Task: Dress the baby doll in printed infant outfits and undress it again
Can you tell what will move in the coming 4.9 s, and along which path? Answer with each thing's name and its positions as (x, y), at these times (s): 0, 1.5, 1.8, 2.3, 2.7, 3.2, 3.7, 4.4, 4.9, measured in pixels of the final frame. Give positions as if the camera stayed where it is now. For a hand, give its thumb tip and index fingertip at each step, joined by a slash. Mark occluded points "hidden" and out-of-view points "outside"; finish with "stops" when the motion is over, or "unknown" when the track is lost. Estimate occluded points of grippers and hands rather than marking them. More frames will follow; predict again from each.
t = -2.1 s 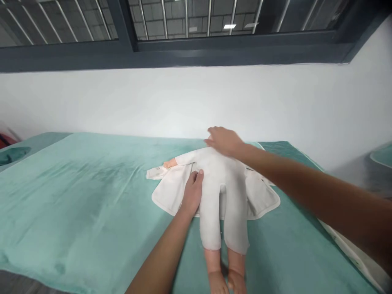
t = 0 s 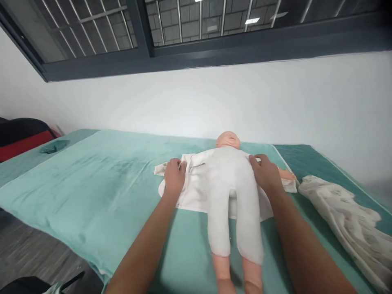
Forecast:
baby doll: (232, 181) (232, 181) (219, 187) (216, 186) stops
white printed baby shirt: (199, 183) (245, 187) (244, 186) (244, 183) (237, 179) (225, 170) (208, 170) (212, 174) (212, 174)
white printed baby pants: (349, 222) (349, 222) (349, 222) (349, 222) (349, 222) (349, 222) (349, 222) (349, 222) (354, 244)
left hand: (184, 163)/(182, 164) (232, 179)/(227, 187) (247, 163)/(249, 156) (237, 158)/(243, 156) (231, 163)/(233, 158) (224, 148)/(229, 148) (185, 192)/(185, 184) (176, 196)/(176, 192) (200, 166)/(205, 165)
right hand: (251, 158)/(254, 159) (264, 160)/(264, 158) (273, 157)/(271, 158) (259, 166)/(267, 169) unknown

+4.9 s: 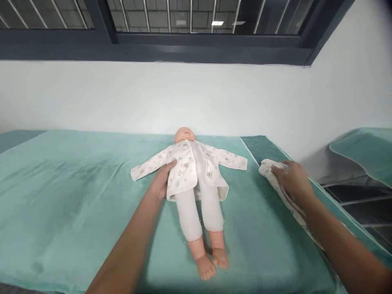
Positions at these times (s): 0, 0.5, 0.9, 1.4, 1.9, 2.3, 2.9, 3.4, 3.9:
white printed baby pants: (293, 204) (301, 205) (250, 236) hidden hidden hidden hidden hidden outside
left hand: (179, 162)/(184, 162) (172, 158)/(163, 155) (249, 164)/(229, 163) unknown
right hand: (273, 168)/(281, 165) (270, 170)/(272, 170) (243, 162)/(240, 146) unknown

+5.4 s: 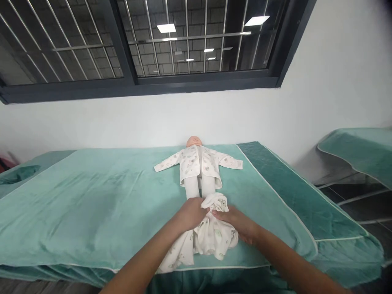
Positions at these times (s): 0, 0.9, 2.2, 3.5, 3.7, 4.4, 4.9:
white printed baby pants: (205, 234) (203, 213) (196, 190) (200, 188) stops
left hand: (210, 210)/(211, 214) (209, 194)/(208, 193) (197, 173)/(196, 169) (197, 167)/(198, 170) (194, 165)/(193, 170) (193, 165)/(197, 167) (194, 165)/(199, 166)
right hand: (215, 213)/(206, 212) (219, 190)/(220, 193) (199, 177)/(200, 175) (199, 166)/(199, 165) (198, 181)/(193, 178) (201, 183)/(193, 179) (198, 177)/(193, 176)

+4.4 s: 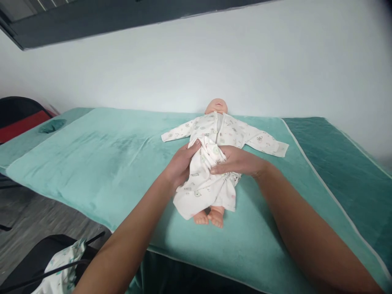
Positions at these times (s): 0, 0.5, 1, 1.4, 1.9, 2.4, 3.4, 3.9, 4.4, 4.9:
white printed baby pants: (206, 180) (207, 180) (211, 199) (216, 209) (212, 210) (209, 204) (208, 204) (210, 196) (203, 193) (206, 184)
left hand: (203, 141)/(210, 145) (204, 143)/(212, 145) (205, 185)/(210, 186) (207, 218)/(209, 207) (194, 217)/(195, 222) (189, 191)/(190, 193) (190, 207)/(188, 203) (185, 189)/(181, 182) (184, 171)/(183, 169) (186, 158)/(183, 155)
right hand: (210, 173)/(199, 161) (208, 163)/(201, 157) (209, 174)/(208, 175) (219, 178)/(210, 180) (214, 186)/(210, 182) (208, 180)/(212, 182) (211, 193)/(220, 185) (212, 181)/(216, 177) (207, 183)/(201, 177) (206, 165)/(205, 161)

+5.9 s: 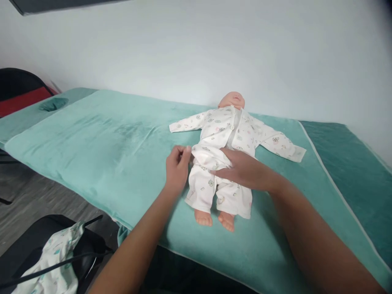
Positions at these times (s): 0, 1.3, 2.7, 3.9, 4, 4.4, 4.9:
white printed baby shirt: (231, 130) (253, 133) (250, 118) stops
white printed baby pants: (216, 181) (218, 180) (217, 179) (217, 169) (217, 170) (219, 173) (219, 170)
left hand: (190, 149)/(188, 159) (171, 134)/(174, 137) (202, 158)/(199, 161) (203, 124)/(201, 129) (205, 125)/(202, 131) (204, 139)/(203, 135) (211, 134)/(213, 132)
right hand: (213, 171)/(209, 162) (280, 144)/(283, 146) (229, 144)/(233, 145) (249, 127)/(253, 129) (248, 133)/(251, 134) (244, 150)/(248, 145) (239, 142)/(241, 137)

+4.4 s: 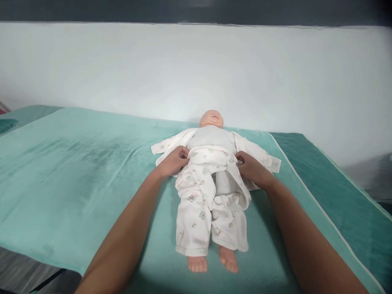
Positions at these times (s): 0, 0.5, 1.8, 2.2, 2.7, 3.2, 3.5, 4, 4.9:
left hand: (192, 162)/(191, 157) (198, 157)/(200, 153) (195, 149)/(196, 145) (202, 147)/(200, 148) (199, 135)/(194, 136) (193, 136)/(189, 138) (192, 141)/(188, 144) (194, 143)/(190, 148) (197, 140)/(203, 144)
right hand: (233, 169)/(235, 164) (227, 163)/(228, 156) (233, 154)/(233, 151) (224, 157)/(227, 152) (217, 136)/(222, 138) (233, 136)/(233, 141) (232, 146)/(232, 145) (230, 148)/(234, 153) unknown

